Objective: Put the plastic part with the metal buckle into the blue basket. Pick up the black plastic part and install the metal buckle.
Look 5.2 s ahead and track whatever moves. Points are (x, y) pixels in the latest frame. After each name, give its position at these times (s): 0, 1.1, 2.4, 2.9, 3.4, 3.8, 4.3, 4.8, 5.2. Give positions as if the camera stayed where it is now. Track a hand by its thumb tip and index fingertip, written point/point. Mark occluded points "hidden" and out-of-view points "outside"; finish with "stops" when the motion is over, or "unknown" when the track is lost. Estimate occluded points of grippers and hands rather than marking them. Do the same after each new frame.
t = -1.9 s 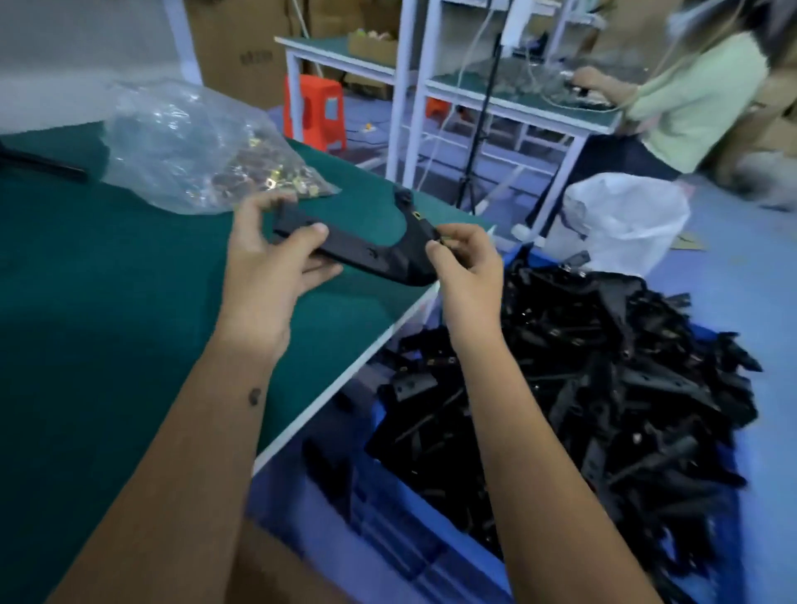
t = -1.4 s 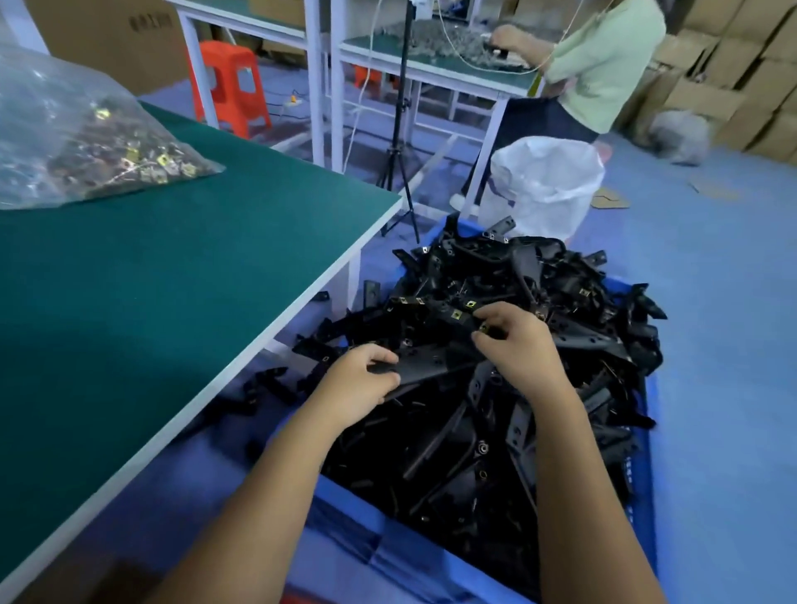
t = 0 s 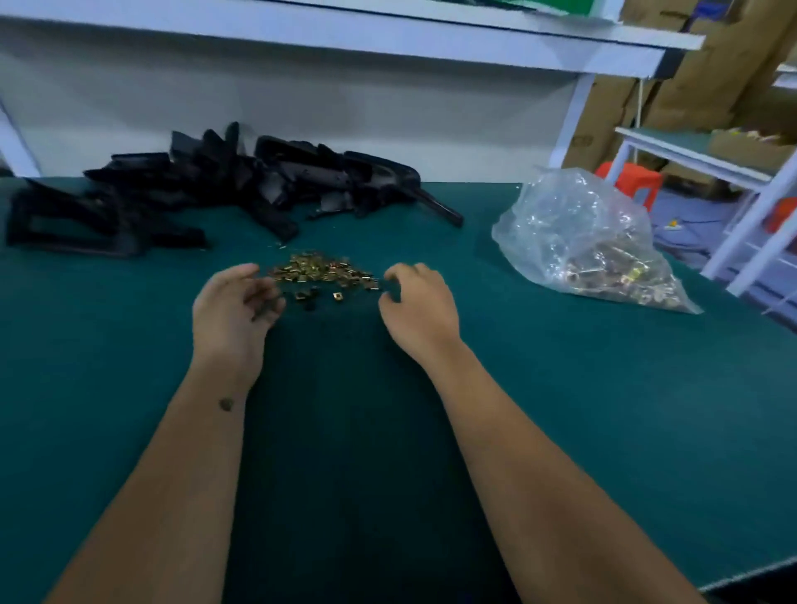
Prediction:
black plastic part: (330, 197) (263, 205) (224, 248) (235, 246) (247, 248) (248, 249) (249, 244) (209, 255) (216, 255)
brass metal buckle: hidden hidden (322, 254) (322, 249) (314, 250) (311, 254) (307, 253) (258, 235) (266, 236)
left hand: (249, 278)/(256, 270) (221, 252)/(252, 242) (247, 251)/(229, 245) (266, 248)/(261, 233) (281, 249)/(277, 240) (281, 248)/(277, 241) (285, 246)/(280, 240) (243, 254)/(237, 250) (249, 255)/(242, 246)
right hand: (389, 292)/(384, 279) (327, 217)/(311, 211) (322, 262)/(319, 246) (326, 249)/(323, 242) (313, 257)/(312, 246) (312, 258)/(312, 243) (307, 258)/(322, 227) (402, 264)/(387, 253) (333, 278)/(346, 281)

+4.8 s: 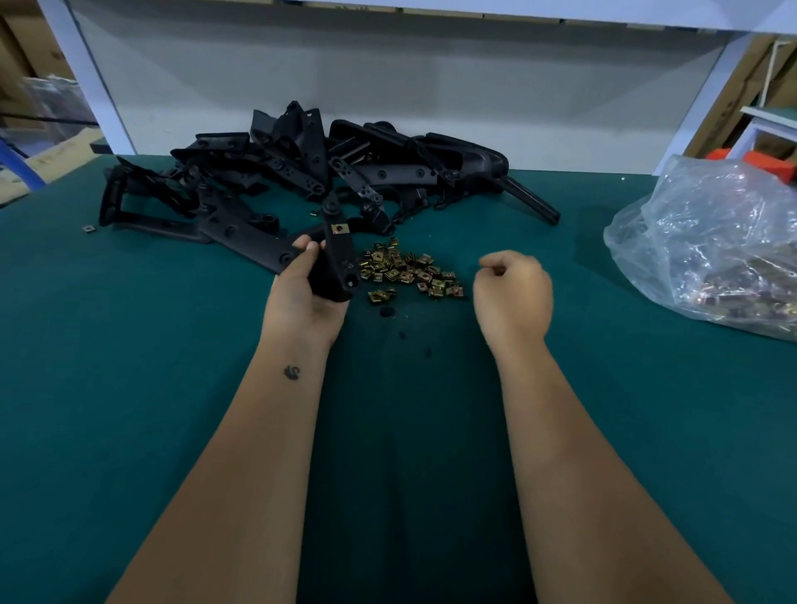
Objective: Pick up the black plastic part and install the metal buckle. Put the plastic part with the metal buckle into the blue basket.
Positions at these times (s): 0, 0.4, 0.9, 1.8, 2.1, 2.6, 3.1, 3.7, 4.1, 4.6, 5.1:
black plastic part: (293, 255) (299, 255) (323, 249) (329, 246) (329, 246) (335, 246) (343, 243) (349, 239) (347, 245) (561, 289) outside
brass metal buckle: (340, 229) (349, 230) (372, 223) (370, 220) (367, 221) (376, 227) (389, 228) (393, 220) (392, 224) (656, 282) hidden
brass metal buckle: hidden hidden hidden (403, 254) (392, 255) (388, 266) (395, 266) (392, 258) (391, 261) (643, 334) hidden
left hand: (322, 249)/(318, 245) (328, 251)/(323, 241) (351, 267)/(343, 235) (356, 263)/(350, 245) (355, 264)/(351, 247) (358, 266)/(354, 241) (365, 261)/(360, 231) (373, 259)/(371, 238) (368, 263)/(368, 243) (577, 319)/(579, 301) outside
right hand: (497, 271)/(478, 256) (416, 281)/(429, 284) (425, 271)/(420, 275) (395, 266)/(394, 250) (396, 260)/(391, 256) (386, 268)/(387, 250) (393, 270)/(401, 240) (413, 243)/(392, 235) (405, 262)/(396, 255) (590, 321)/(590, 333) unknown

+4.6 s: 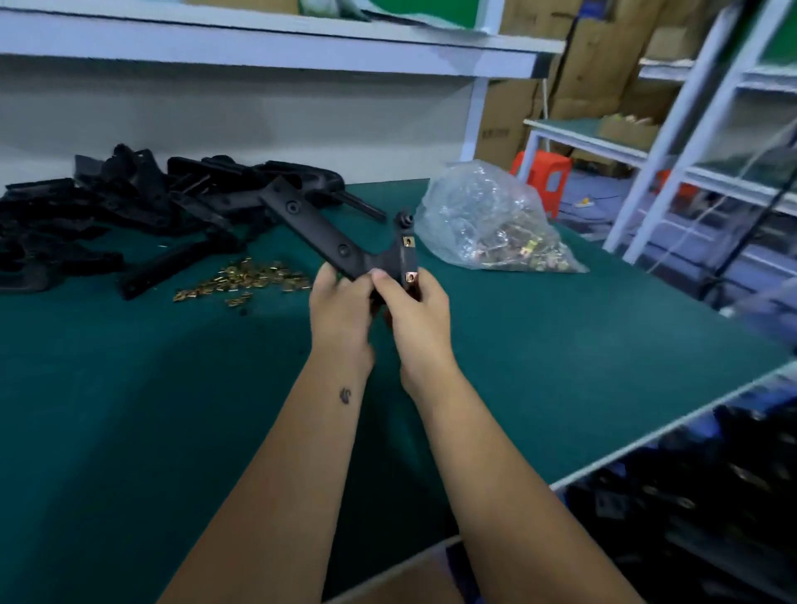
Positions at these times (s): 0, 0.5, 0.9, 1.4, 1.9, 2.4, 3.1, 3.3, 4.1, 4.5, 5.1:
black plastic part: (355, 258) outside outside outside hidden hidden hidden hidden hidden hidden hidden
black plastic part: (189, 254) (189, 254) (189, 254) (189, 254) (189, 254) (189, 254) (172, 226) (151, 255) (174, 268) (142, 270) (132, 276)
brass metal buckle: (408, 242) outside outside hidden hidden hidden hidden hidden hidden hidden hidden
brass metal buckle: (411, 276) outside outside hidden hidden hidden hidden hidden hidden hidden hidden
left hand: (375, 277)/(370, 264) (713, 372)/(723, 350) outside (762, 389)/outside (353, 309)/(370, 297) (187, 300)/(193, 287) (200, 274)/(213, 268) (193, 260)/(216, 257) (194, 287)/(179, 259) (172, 282)/(181, 269) (182, 284)/(175, 272)
right hand: (376, 275)/(378, 283) outside outside outside (384, 284)/(393, 248) (231, 269)/(227, 248) (228, 242)/(222, 235) (198, 273)/(206, 270) (235, 264)/(232, 263) (232, 266)/(225, 268) (246, 299)/(236, 287)

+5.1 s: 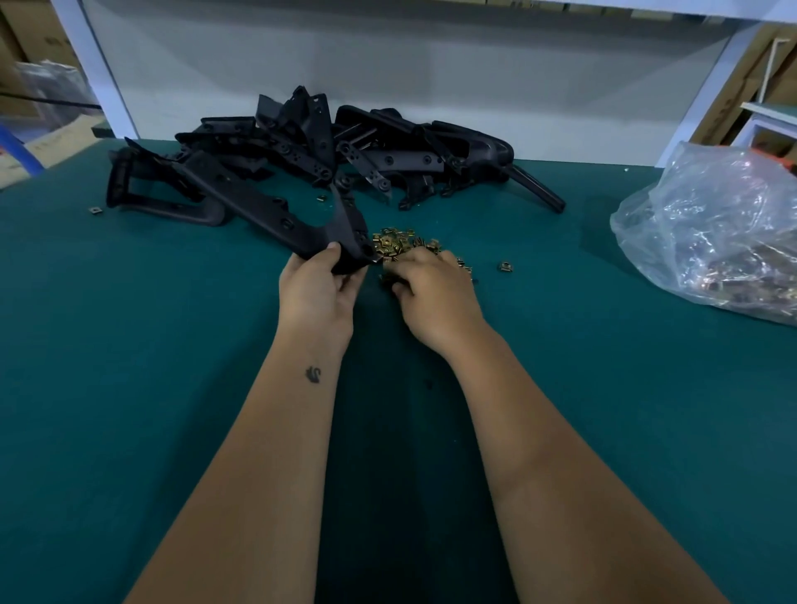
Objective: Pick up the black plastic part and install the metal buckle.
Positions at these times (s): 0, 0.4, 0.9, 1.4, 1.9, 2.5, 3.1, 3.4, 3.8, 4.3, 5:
black plastic part: (293, 230) (309, 235) (347, 241) (321, 240) (325, 239) (339, 239) (350, 236) (346, 237) (347, 236) (350, 232) (334, 240)
brass metal buckle: hidden hidden hidden hidden hidden (408, 230) (415, 231) (412, 232) (409, 233) (417, 226) (388, 218)
left hand: (337, 248)/(335, 234) (349, 252)/(347, 243) (371, 267)/(371, 249) (355, 249)/(356, 247) (356, 251)/(358, 246) (375, 234)/(375, 236) (389, 243)/(382, 235) (385, 241)/(378, 235) (389, 242)/(381, 234) (403, 244)/(385, 235) (378, 231)/(369, 239)
right hand: (397, 278)/(386, 261) (415, 258)/(417, 253) (421, 239)/(417, 231) (434, 260)/(422, 240) (404, 263)/(405, 257) (408, 238)/(407, 226) (411, 238)/(407, 231) (414, 238)/(410, 231) (411, 240)/(408, 234) (415, 229)/(410, 227) (426, 279)/(420, 290)

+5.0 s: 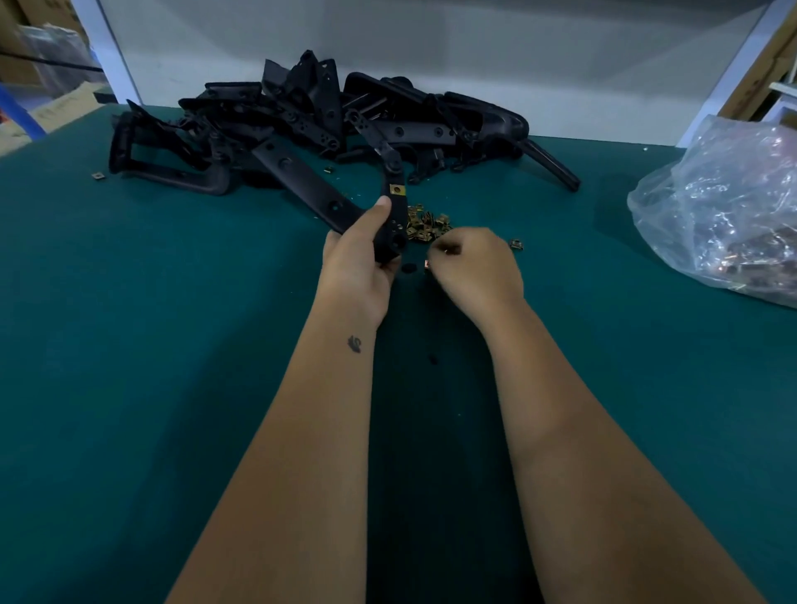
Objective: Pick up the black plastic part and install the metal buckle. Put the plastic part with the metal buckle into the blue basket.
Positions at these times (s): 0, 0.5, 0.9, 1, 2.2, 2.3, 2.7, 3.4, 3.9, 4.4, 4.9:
black plastic part: (341, 210) (340, 214) (347, 211) (346, 211) (365, 192) (385, 190) (614, 269) hidden hidden hidden hidden
brass metal buckle: (397, 189) (387, 183) (394, 177) (392, 176) (422, 176) (445, 184) (679, 278) hidden outside hidden hidden
brass metal buckle: hidden hidden (421, 213) (422, 208) (427, 214) (466, 232) (682, 326) hidden hidden hidden hidden
left hand: (387, 202)/(376, 211) (379, 202)/(386, 210) (392, 218)/(401, 211) (393, 222)/(401, 210) (423, 222)/(390, 210) (434, 226)/(397, 203) (616, 257)/(604, 222) outside unknown
right hand: (434, 253)/(428, 265) (416, 238)/(429, 236) (425, 226)/(425, 212) (421, 226)/(428, 209) (431, 210)/(424, 222) (441, 219)/(437, 234) (633, 303)/(632, 304) unknown

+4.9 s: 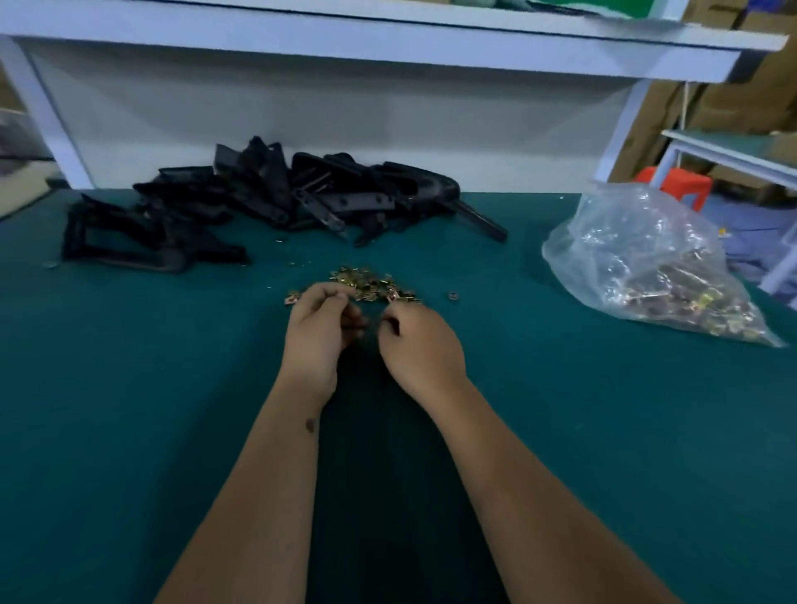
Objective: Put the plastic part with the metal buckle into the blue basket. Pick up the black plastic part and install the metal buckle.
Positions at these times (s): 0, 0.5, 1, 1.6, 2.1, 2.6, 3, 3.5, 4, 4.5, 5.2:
black plastic part: (205, 245) (203, 246) (325, 258) (370, 253) (210, 306) (243, 294) (268, 296) (293, 296) (297, 294) (299, 293) (303, 281)
brass metal buckle: hidden hidden hidden hidden hidden hidden hidden (381, 272) (372, 277) (371, 278) (370, 288)
left hand: (336, 299)/(353, 296) (251, 284)/(253, 283) (328, 296)/(313, 253) (368, 276)/(368, 269) (242, 280)/(251, 274) (289, 274)/(293, 273) (315, 278)/(323, 282) (337, 277)/(346, 276) (342, 279)/(353, 279) (347, 279)/(355, 283) (350, 280)/(345, 282)
right hand: (387, 322)/(386, 335) (380, 316)/(380, 327) (375, 303)/(377, 323) (402, 266)/(390, 272) (362, 302)/(359, 271) (352, 320)/(351, 316) (348, 329)/(345, 324) (385, 271)/(372, 268) (367, 284)/(370, 272) (372, 280)/(386, 244) (369, 292)/(391, 256)

